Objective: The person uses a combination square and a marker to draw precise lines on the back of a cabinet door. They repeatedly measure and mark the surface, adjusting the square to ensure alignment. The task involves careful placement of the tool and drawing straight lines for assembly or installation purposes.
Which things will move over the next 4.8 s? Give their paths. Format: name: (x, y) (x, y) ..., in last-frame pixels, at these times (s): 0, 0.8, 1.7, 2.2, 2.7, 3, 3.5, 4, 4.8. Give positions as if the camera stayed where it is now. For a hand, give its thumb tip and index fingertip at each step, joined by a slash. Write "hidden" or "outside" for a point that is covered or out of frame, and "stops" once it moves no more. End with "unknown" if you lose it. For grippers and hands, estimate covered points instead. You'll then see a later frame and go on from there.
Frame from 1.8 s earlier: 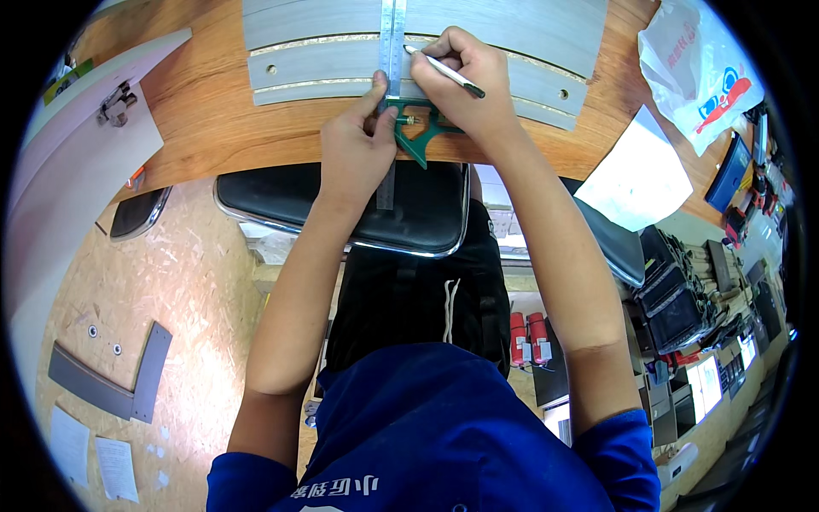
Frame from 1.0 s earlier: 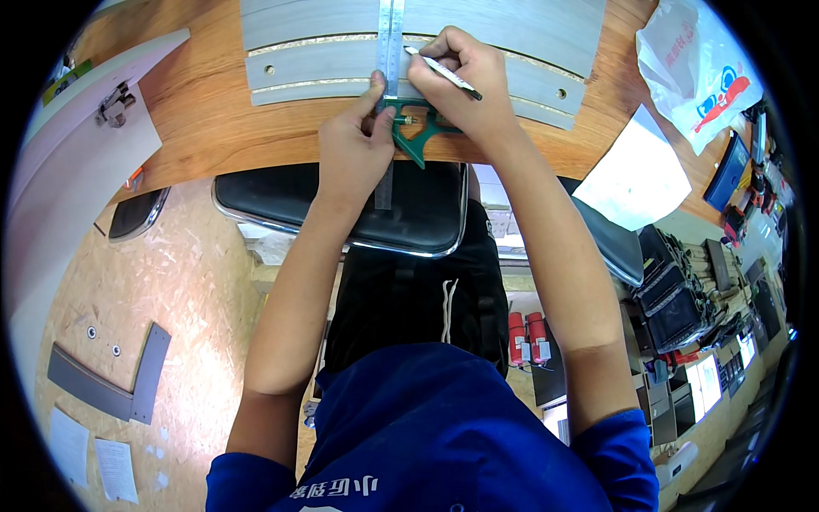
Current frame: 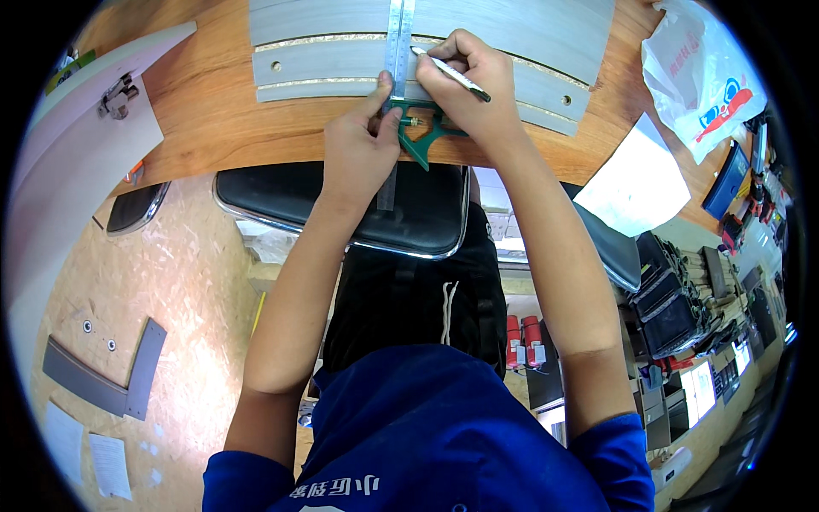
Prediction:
green combination square with steel ruler: (402, 110) (402, 109) (401, 117) (411, 112) (422, 107) (407, 106) (394, 216) (364, 291) (469, 313)
white marker with black ends: (452, 74) (452, 75) (565, 144) (550, 186) (534, 172) (529, 189) (479, 269) (426, 327) (510, 323)
left hand: (397, 115)/(388, 80) (396, 114)/(387, 79) (395, 117)/(386, 84) (402, 117)/(395, 82) (409, 107)/(402, 75) (397, 118)/(391, 101) (376, 223)/(382, 189) (358, 302)/(365, 266) (454, 326)/(465, 298)
right hand: (420, 63)/(431, 63) (420, 63)/(432, 63) (552, 115)/(548, 99) (537, 163)/(541, 141) (516, 163)/(528, 133) (497, 176)/(523, 143) (419, 278)/(446, 227) (371, 330)/(386, 290) (464, 343)/(467, 309)

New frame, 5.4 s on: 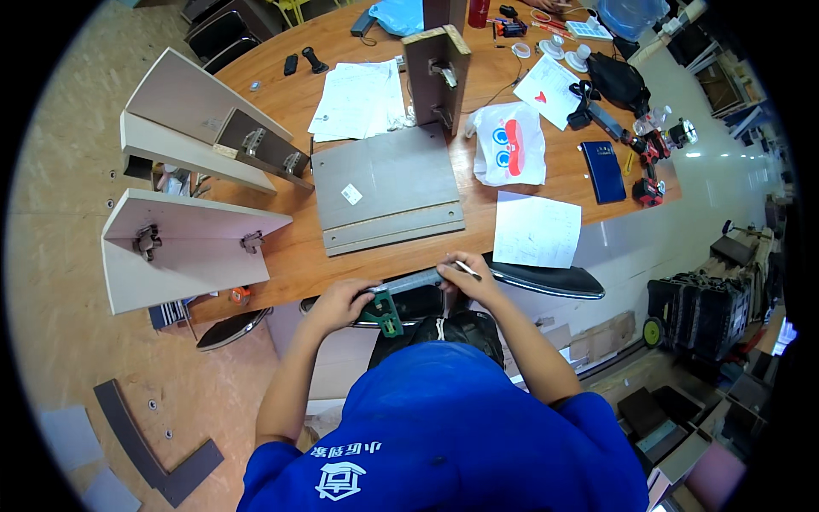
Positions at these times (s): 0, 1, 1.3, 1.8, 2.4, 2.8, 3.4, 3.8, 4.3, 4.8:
green combination square with steel ruler: (383, 293) (360, 208) (364, 210) (368, 206) (364, 206) (358, 235) (375, 246) (379, 241) (389, 252) (386, 257)
white marker with black ends: (467, 269) (406, 249) (415, 242) (397, 252) (397, 247) (432, 233) (391, 213) (383, 206) (391, 213) (390, 220)
left hand: (372, 297)/(377, 285) (351, 210)/(348, 212) (354, 211)/(350, 213) (356, 207)/(353, 207) (351, 207)/(345, 210) (351, 254)/(355, 252) (400, 275)/(404, 274) (377, 277)/(368, 279) (394, 281)/(393, 292) (390, 282)/(395, 294)
right hand: (438, 269)/(436, 267) (393, 247)/(397, 234) (404, 242)/(405, 228) (387, 258)/(386, 247) (385, 254)/(386, 238) (404, 238)/(419, 214) (375, 211)/(381, 210) (365, 211)/(377, 199) (374, 223)/(384, 208) (375, 231)/(382, 217)

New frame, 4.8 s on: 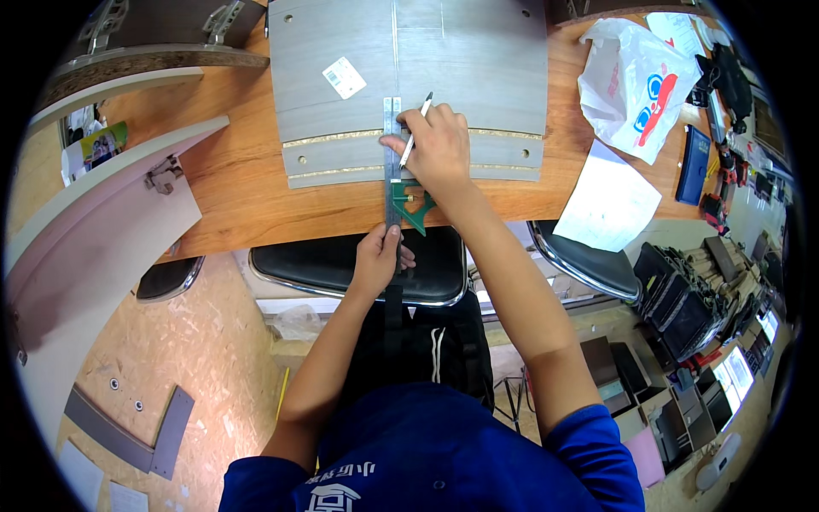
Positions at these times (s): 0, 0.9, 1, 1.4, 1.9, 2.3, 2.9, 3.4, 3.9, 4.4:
white marker with black ends: (416, 131) (440, 108) stops
left hand: (397, 225)/(401, 242) (396, 218)/(403, 238) (395, 217)/(403, 238) (396, 218)/(403, 238) (395, 218)/(402, 238) (395, 220)/(402, 241) (396, 220)/(402, 243) (396, 220)/(403, 241) (394, 219)/(402, 238) (386, 195)/(398, 211)
right hand: (385, 145)/(402, 123) (419, 102)/(418, 95) (414, 102)/(415, 96) (412, 100)/(413, 96) (414, 100)/(416, 99) stops

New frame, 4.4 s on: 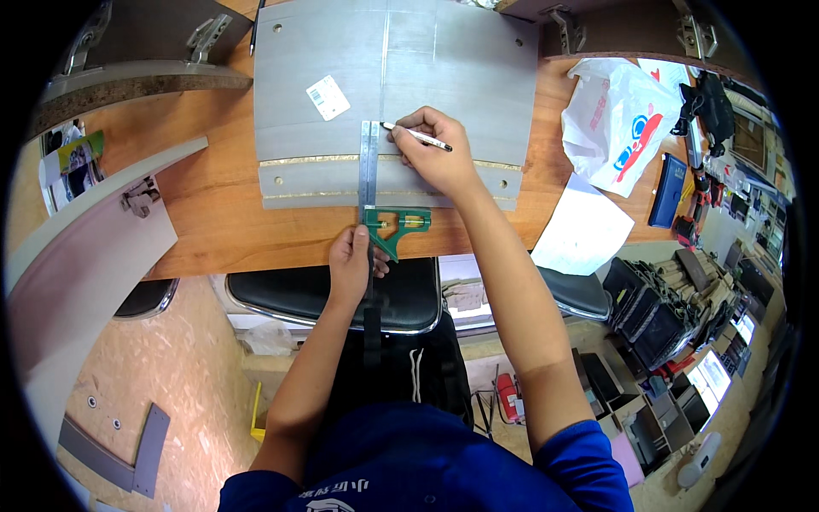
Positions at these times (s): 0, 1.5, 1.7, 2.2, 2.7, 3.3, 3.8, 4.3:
white marker with black ends: (418, 137) (417, 134) (417, 132) (417, 135) (413, 142) (412, 138) (410, 149) (410, 154)

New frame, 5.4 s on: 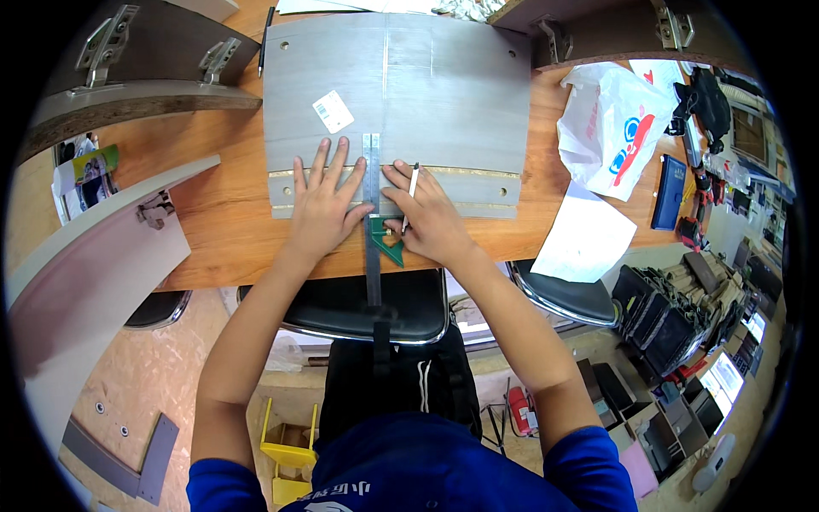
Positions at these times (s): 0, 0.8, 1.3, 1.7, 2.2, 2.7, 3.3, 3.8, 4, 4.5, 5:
white marker with black ends: (411, 195) (416, 194) (411, 193) (410, 194) (422, 166) (422, 144) (420, 145) (417, 151) (418, 155) (422, 145) (420, 145)
right hand: (397, 220)/(388, 194) (401, 221)/(389, 193) (397, 221)/(385, 195) (397, 219)/(386, 196) (410, 167)/(406, 150) (402, 139)/(401, 140) (400, 141)/(401, 145) stops

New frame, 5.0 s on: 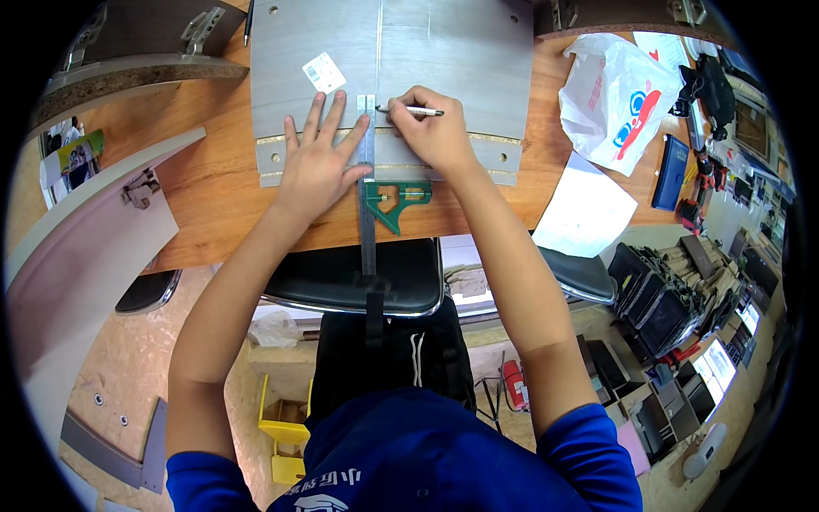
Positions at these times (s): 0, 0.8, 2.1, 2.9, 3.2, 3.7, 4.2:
white marker with black ends: (412, 110) (409, 138) (411, 141) (410, 146) (410, 143) (409, 146) (429, 172)
right hand: (391, 109)/(393, 115) (390, 134)/(394, 136) (390, 138)/(395, 143) (388, 142)/(395, 145) (387, 138)/(393, 143) (387, 144)/(395, 148) (404, 190)/(397, 163)

